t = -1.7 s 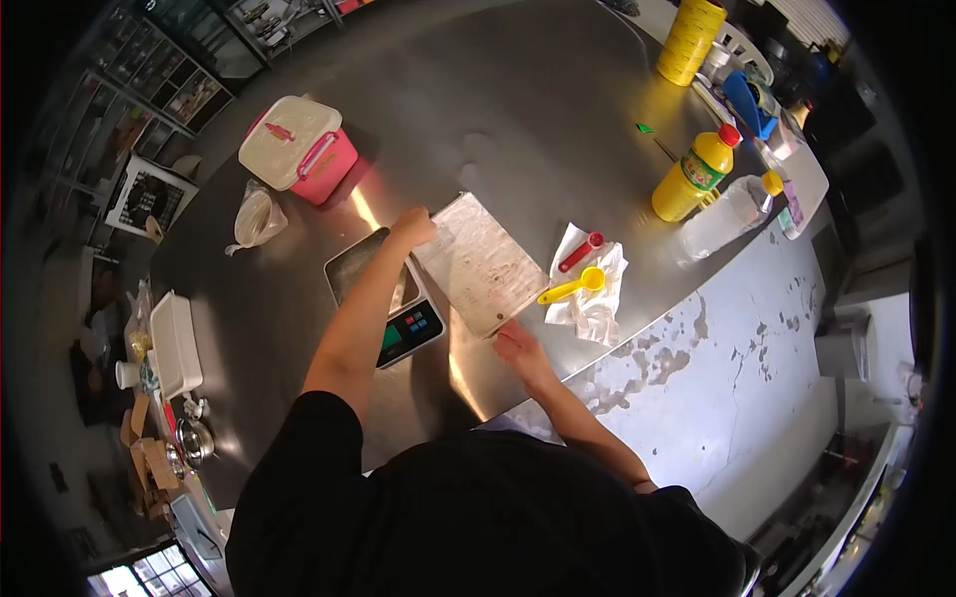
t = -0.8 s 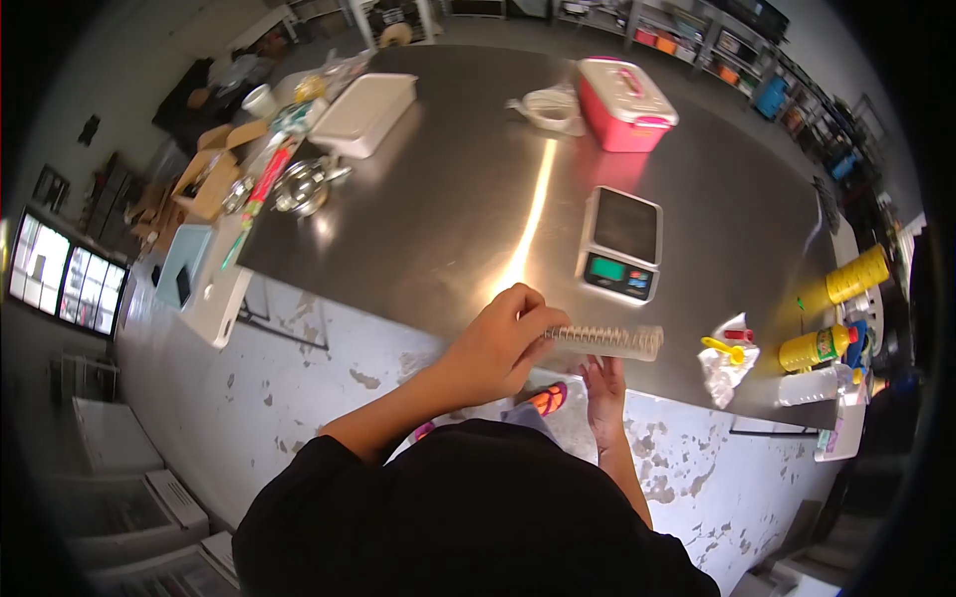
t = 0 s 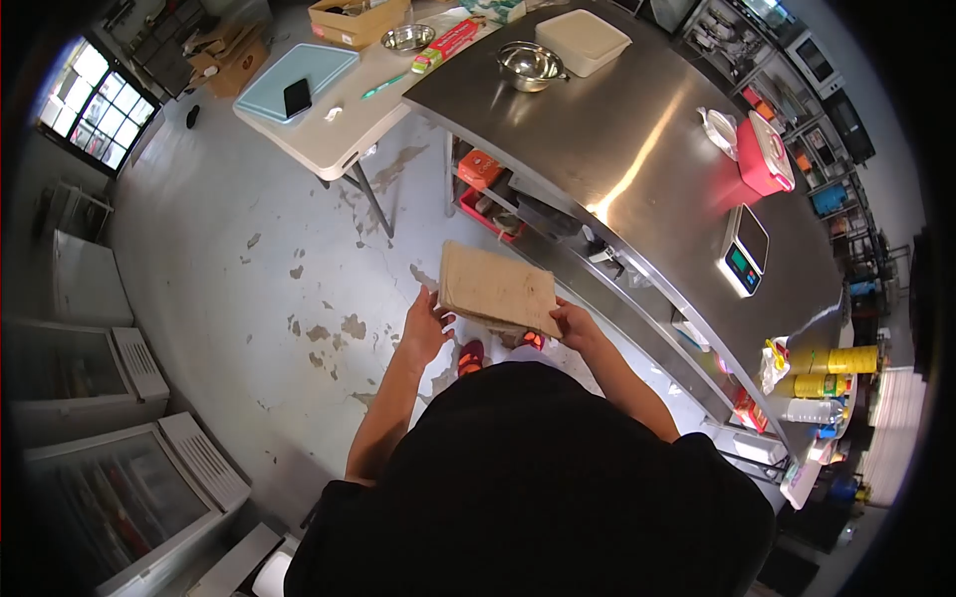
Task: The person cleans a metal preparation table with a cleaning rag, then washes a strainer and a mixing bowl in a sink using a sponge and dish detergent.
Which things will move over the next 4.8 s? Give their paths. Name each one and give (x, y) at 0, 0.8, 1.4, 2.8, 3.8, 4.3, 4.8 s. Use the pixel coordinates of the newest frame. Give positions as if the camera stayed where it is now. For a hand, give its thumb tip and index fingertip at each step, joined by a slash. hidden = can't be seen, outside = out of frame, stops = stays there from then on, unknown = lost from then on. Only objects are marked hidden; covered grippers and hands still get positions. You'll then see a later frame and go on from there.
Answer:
red and yellow measuring spoons: (777, 349) (777, 349) (777, 349) (777, 349) (785, 358) (780, 332) (771, 297)
white cleaning rag: (772, 366) (772, 366) (772, 366) (781, 362) (792, 359) stops
left hand: (428, 288)/(450, 290) (464, 316)/(460, 310) (536, 264)/(529, 256) (751, 323)/(747, 320) (789, 352)/(784, 351) (785, 333)/(782, 337) (777, 302)/(773, 304)
right hand: (549, 312)/(541, 295) (571, 217)/(574, 215) (588, 283)/(580, 279) (780, 354)/(775, 357) (789, 362)/(783, 363) (789, 349)/(792, 350) (802, 345)/(805, 350)

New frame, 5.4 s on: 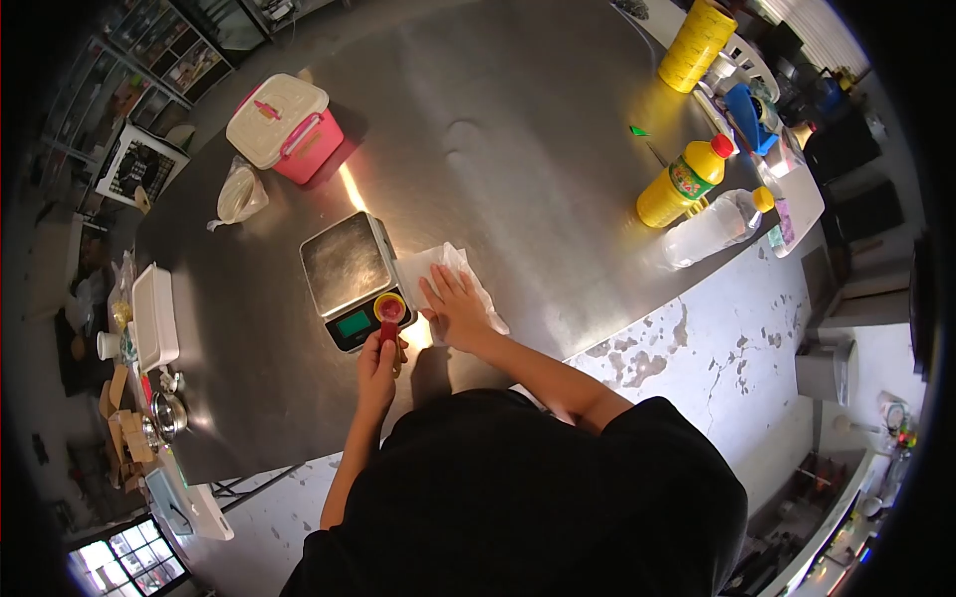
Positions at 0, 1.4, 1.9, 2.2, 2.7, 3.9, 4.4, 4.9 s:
red and yellow measuring spoons: (390, 321) (251, 424) (225, 465) (225, 484) (218, 452) (230, 520) (245, 531) (259, 535)
white cleaning rag: (448, 288) (296, 320) (226, 320) (200, 416) (293, 309) (194, 368) (183, 468) (195, 486)
left hand: (390, 340)/(398, 332) (250, 436)/(256, 427) (225, 475)/(228, 467) (225, 491)/(228, 484) (217, 463)/(220, 455) (231, 526)/(232, 518) (244, 537)/(245, 531) (259, 543)/(259, 536)
right hand: (428, 308)/(428, 276) (291, 336)/(296, 311) (215, 337)/(218, 311) (200, 431)/(194, 407) (281, 325)/(283, 296) (196, 388)/(191, 367) (191, 483)/(180, 467) (205, 501)/(195, 491)

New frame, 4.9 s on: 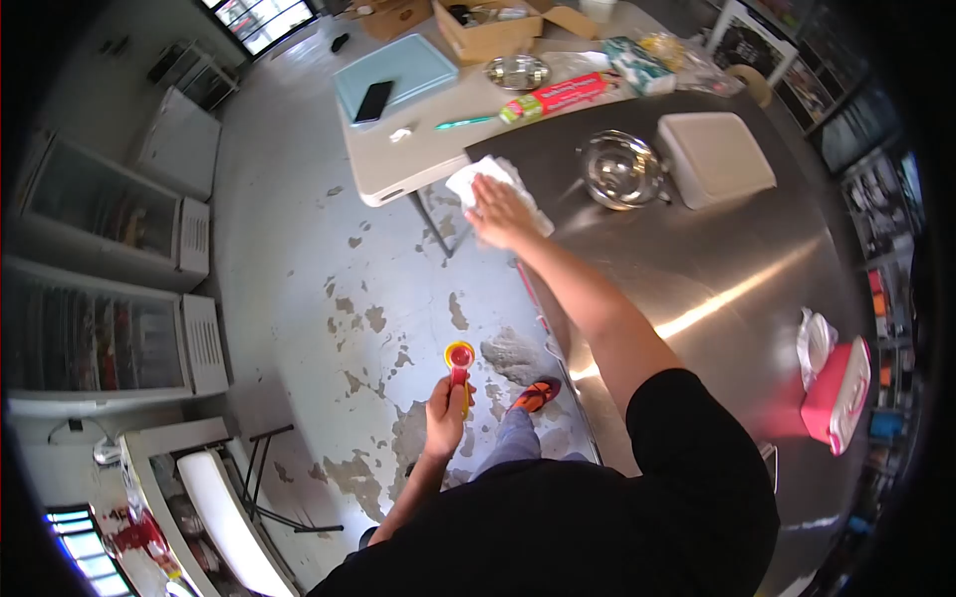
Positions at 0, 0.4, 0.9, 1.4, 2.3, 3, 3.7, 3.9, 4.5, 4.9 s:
red and yellow measuring spoons: (460, 369) (580, 342) (745, 471) (760, 468) (742, 526) (712, 475) (700, 302) (696, 309) (723, 330) (735, 401)
white cleaning rag: (496, 196) (642, 414) (688, 583) (748, 578) (767, 417) (784, 460) (754, 276) (778, 245) (650, 285) (723, 409)
left hand: (458, 386)/(468, 380) (573, 358)/(580, 355) (736, 477)/(735, 476) (757, 471)/(756, 470) (740, 529)/(736, 529) (709, 481)/(708, 477) (695, 308)/(697, 315) (690, 313)/(695, 319) (717, 336)/(718, 342) (728, 409)/(728, 412)
right hand: (468, 211)/(475, 182) (615, 435)/(636, 405) (684, 576)/(696, 579) (756, 567)/(756, 573) (752, 432)/(764, 408) (779, 450)/(793, 449) (740, 270)/(757, 264) (764, 238)/(777, 238) (654, 308)/(649, 278) (704, 414)/(728, 404)

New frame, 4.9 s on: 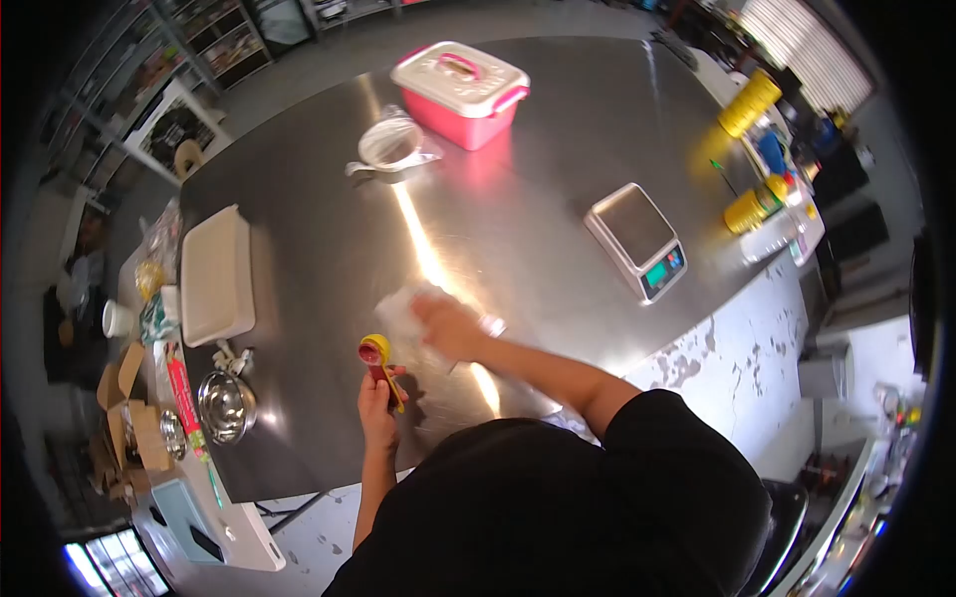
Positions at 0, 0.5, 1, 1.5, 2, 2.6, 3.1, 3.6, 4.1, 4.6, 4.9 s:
red and yellow measuring spoons: (376, 363) (534, 314) (606, 314) (611, 283) (670, 193) (663, 193) (641, 194) (606, 192) (644, 222) (511, 362) (454, 395)
white cleaning rag: (426, 313) (645, 329) (724, 270) (711, 223) (688, 121) (664, 99) (579, 94) (530, 76) (557, 185) (501, 289) (524, 340)
left hand: (381, 377)/(390, 366) (532, 335)/(541, 327) (606, 330)/(611, 325) (613, 296)/(616, 293) (676, 201)/(675, 203) (673, 198)/(667, 198) (651, 200)/(646, 200) (617, 194)/(611, 197) (652, 233)/(650, 229) (523, 376)/(525, 363) (467, 410)/(471, 395)
right hand: (427, 341)/(420, 307) (627, 350)/(625, 323) (711, 270)/(713, 260) (694, 214)/(703, 211) (670, 119)/(680, 115) (649, 99)/(653, 92) (566, 98)/(562, 88) (524, 80)/(515, 77) (553, 199)/(536, 201) (480, 272)/(459, 279) (510, 313)/(487, 325)

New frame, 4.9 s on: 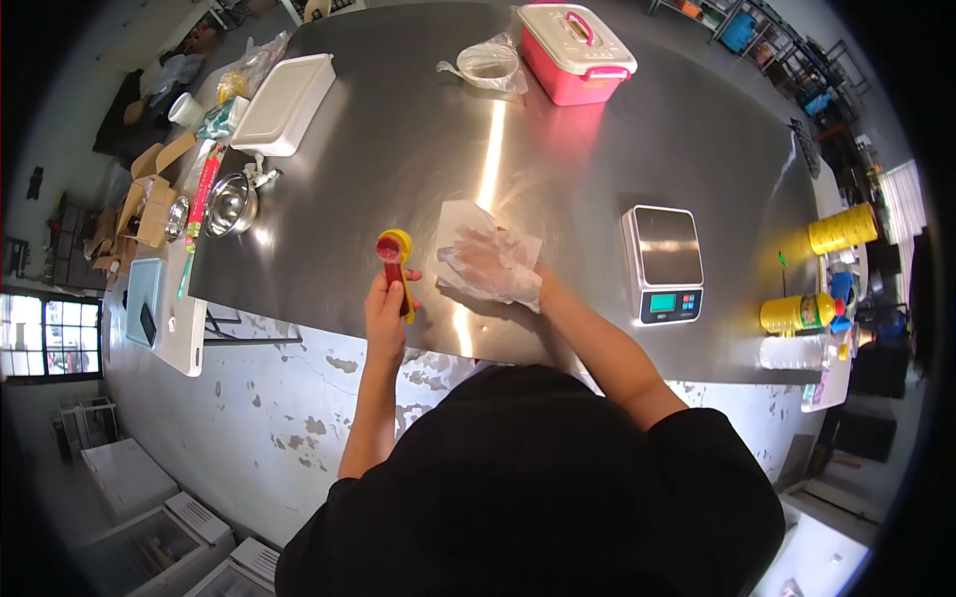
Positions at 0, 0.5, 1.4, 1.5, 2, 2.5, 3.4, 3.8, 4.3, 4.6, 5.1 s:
red and yellow measuring spoons: (394, 261) (418, 271) (412, 281) (403, 287) (395, 264) (414, 268) (563, 296) (663, 321) (774, 349) (787, 295) (822, 285)
white cleaning rag: (488, 257) (528, 276) (570, 164) (606, 165) (361, 254) (590, 239) (562, 301) (547, 298) (547, 298) (547, 298) hidden
clear bottle with yellow cap: (799, 352) (799, 352) (799, 352) (799, 352) (799, 352) (799, 352) (799, 352) (799, 352) (802, 348) (791, 378) (780, 450)
left hand: (396, 280)/(409, 272) (416, 288)/(431, 282) (409, 299)/(423, 292) (403, 304)/(417, 296) (393, 283)/(405, 272) (412, 288)/(427, 283) (554, 310)/(563, 309) (656, 335)/(660, 333) (765, 362)/(765, 366) (783, 323)/(781, 310) (807, 335)/(821, 299)
right hand: (495, 234)/(469, 233) (519, 260)/(529, 248) (545, 169)/(562, 152) (575, 157)/(598, 150) (363, 279)/(354, 248) (561, 253)/(572, 227) (583, 354)/(583, 342) (753, 376)/(771, 372) (806, 357)/(823, 358) (800, 383)/(815, 383) (794, 443)/(798, 451)

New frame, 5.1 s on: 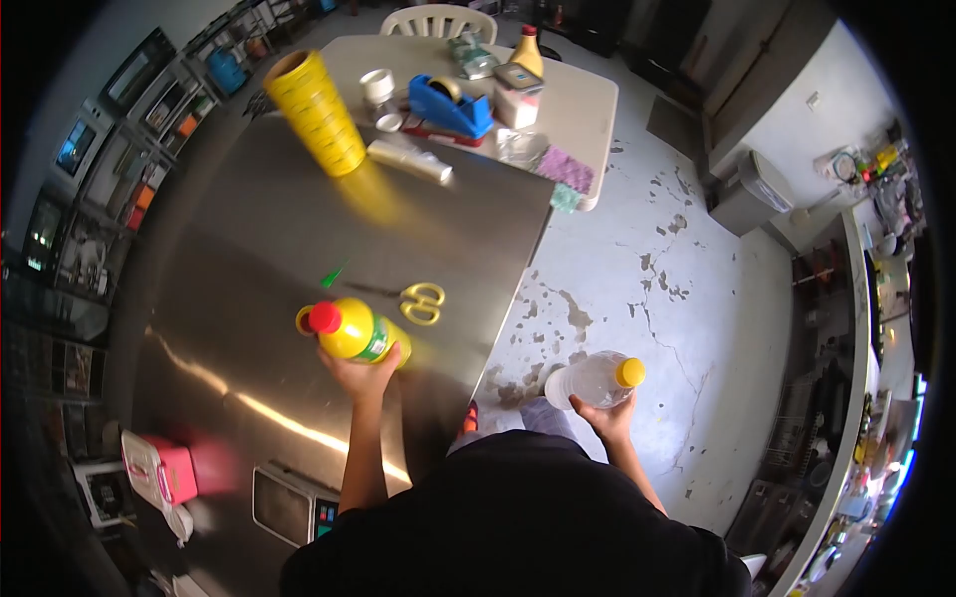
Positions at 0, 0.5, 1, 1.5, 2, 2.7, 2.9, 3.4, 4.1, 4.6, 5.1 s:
red and yellow measuring spoons: (306, 321) (545, 152) (658, 58) (649, 9) outside outside outside outside outside outside outside
yellow oil bottle with red cap: (360, 333) (579, 199) (676, 86) (663, 25) outside outside outside outside outside stops
clear bottle with yellow cap: (593, 381) (711, 260) (726, 130) (719, 83) (662, 7) outside outside outside stops
left hand: (393, 344)/(330, 323) (609, 211)/(571, 176) (691, 99)/(672, 74) (674, 34)/(660, 20) outside outside outside outside outside outside outside
right hand: (575, 398)/(608, 364) (714, 259)/(729, 236) (727, 120)/(737, 114) (713, 70)/(724, 69) outside outside outside outside outside outside outside

